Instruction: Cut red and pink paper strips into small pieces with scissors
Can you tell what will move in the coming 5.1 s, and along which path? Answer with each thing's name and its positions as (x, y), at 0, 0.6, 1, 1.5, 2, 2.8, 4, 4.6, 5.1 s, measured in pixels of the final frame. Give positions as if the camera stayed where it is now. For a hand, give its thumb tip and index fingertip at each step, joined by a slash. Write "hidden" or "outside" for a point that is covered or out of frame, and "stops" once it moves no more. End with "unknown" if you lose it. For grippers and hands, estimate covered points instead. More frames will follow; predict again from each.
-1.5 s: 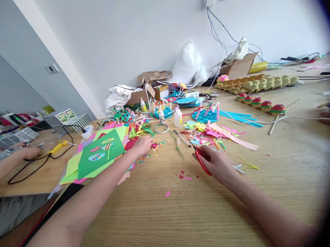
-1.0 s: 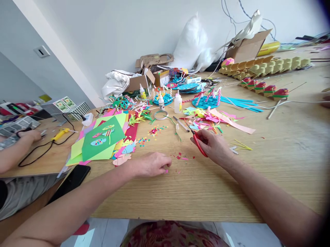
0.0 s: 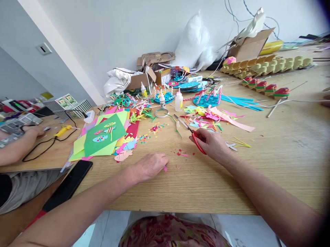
red-handled scissors: (196, 141) (186, 160) (184, 160) (181, 160) (184, 182) (183, 183) (190, 179) (194, 132) (203, 131)
small pink paper scrap: (166, 169) (172, 154) (174, 158) (173, 161) (163, 154) (165, 159) (167, 163) stops
left hand: (165, 167)/(164, 168) (170, 154)/(170, 155) (172, 159)/(171, 160) (172, 162)/(171, 165) (163, 156)/(164, 160) (165, 161)/(165, 164) (169, 152)/(168, 155) (154, 128)/(154, 129) (153, 131)/(155, 134)
right hand: (191, 137)/(196, 140) (176, 163)/(181, 156) (176, 159)/(179, 156) (175, 161)/(176, 158) (176, 172)/(183, 181) (176, 175)/(182, 184) (187, 174)/(193, 178) (191, 127)/(194, 131) (199, 126)/(200, 129)

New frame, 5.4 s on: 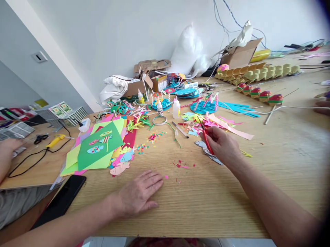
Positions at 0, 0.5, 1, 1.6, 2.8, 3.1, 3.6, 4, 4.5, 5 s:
red-handled scissors: (206, 139) (211, 135) (198, 152) (203, 149) (205, 144) (209, 141) (205, 137) (214, 133) (218, 130) (208, 142)
pink paper rectangle: hidden hidden hidden hidden (200, 110) (188, 114) (193, 123) (197, 123) (182, 140) (175, 163)
left hand: (157, 204)/(166, 182) (175, 192)/(183, 172) (184, 175)/(191, 168) (201, 132)/(206, 129) (199, 108)/(197, 105) (188, 112)/(183, 111) (194, 120)/(188, 120) (198, 121)/(192, 120) (180, 141)/(181, 139) (174, 165)/(176, 169)
right hand: (201, 133)/(203, 136) (207, 131)/(208, 133) (195, 147)/(195, 146) (198, 145)/(199, 144) (200, 138)/(202, 140) (201, 134)/(201, 139) (199, 131)/(199, 139) (208, 125)/(208, 134) (215, 123)/(211, 133) (202, 139)/(202, 145)

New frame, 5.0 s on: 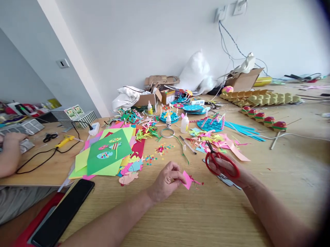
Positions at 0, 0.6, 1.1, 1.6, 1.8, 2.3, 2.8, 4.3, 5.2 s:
red-handled scissors: (220, 163) (214, 164) (196, 181) (191, 195) (194, 216) (191, 219) (190, 217) (192, 219) (191, 224)
pink paper rectangle: (187, 180) (182, 173) (182, 175) (171, 179) (167, 174) (170, 178) (171, 180) (173, 189) (171, 182)
left hand: (186, 182)/(188, 186) (182, 179)/(181, 179) (184, 181)/(181, 178) (175, 181)/(173, 187) (169, 176)/(168, 181) (173, 181)/(173, 186) (175, 182)/(175, 189) (176, 190)/(177, 197) (173, 189)/(173, 191)
right hand: (213, 158)/(213, 165) (207, 164)/(209, 169) (184, 184)/(192, 177) (180, 190)/(185, 192) (184, 205)/(189, 216) (180, 205)/(184, 217) (180, 204)/(185, 216) (182, 206)/(187, 222) (181, 208)/(186, 221)

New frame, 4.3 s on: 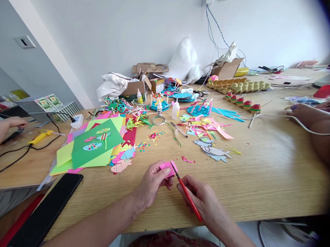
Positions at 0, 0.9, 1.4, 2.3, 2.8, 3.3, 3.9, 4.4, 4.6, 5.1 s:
red-handled scissors: (187, 192) (186, 196) (185, 195) (185, 194) (193, 186) (206, 187) (207, 186) (189, 165) (184, 164) (185, 160)
pink paper rectangle: (168, 169) (165, 163) (166, 164) (167, 169) (148, 179) (147, 183) (146, 187) stops
narrow pink paper strip: hidden hidden hidden hidden (171, 170) (173, 171) (173, 171) (179, 168) (177, 168) (175, 162)
left hand: (171, 169)/(172, 174) (168, 167)/(168, 170) (170, 171)/(169, 173) (174, 175)/(171, 179) (151, 185)/(151, 179) (169, 172)/(174, 171) (167, 173)/(169, 171) (173, 168)/(175, 172) (174, 169)/(176, 170) (174, 162)/(175, 163)
right hand: (177, 182)/(183, 196) (177, 184)/(181, 195) (177, 184)/(181, 195) (177, 184)/(182, 197) (186, 176)/(190, 188) (197, 177)/(202, 187) (197, 180)/(203, 189) (181, 169)/(184, 164) (179, 167)/(181, 163) (176, 162)/(181, 157)

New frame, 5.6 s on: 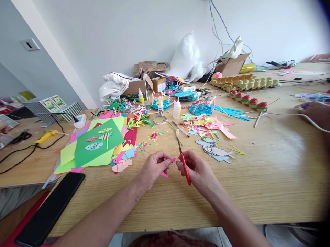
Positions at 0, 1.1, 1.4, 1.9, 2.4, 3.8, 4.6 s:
red-handled scissors: (184, 164) (194, 189) (193, 189) (189, 182) (184, 161) (188, 188) (187, 186)
right hand: (176, 163)/(181, 164) (182, 180)/(191, 191) (183, 179)/(191, 191) (179, 176)/(185, 184) (174, 164)/(179, 159) (179, 178)/(184, 188) (179, 178)/(183, 189)

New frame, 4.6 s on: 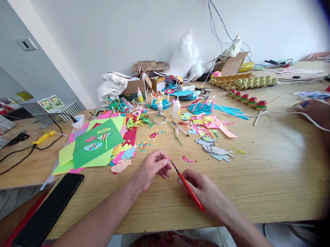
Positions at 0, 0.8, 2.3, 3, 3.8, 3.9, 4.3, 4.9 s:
red-handled scissors: (187, 186) (183, 164) (189, 188) (191, 187) (194, 184) (192, 181) (185, 165) (186, 177)
narrow pink paper strip: (168, 158) (173, 166) (172, 162) (169, 160) (169, 161) (169, 160) (173, 164) (170, 161)
left hand: (171, 159)/(168, 163) (175, 166)/(173, 167) (171, 161)/(172, 164) (170, 160)/(172, 163) (169, 160)/(167, 161) (170, 160)/(167, 161) (174, 163)/(172, 166) (174, 162)/(172, 164)
right hand: (178, 178)/(183, 188) (174, 164)/(178, 161) (178, 177)/(185, 188) (180, 177)/(186, 188) (186, 172)/(188, 191) (184, 171)/(188, 187) (173, 168)/(179, 162) (177, 169)/(182, 176)

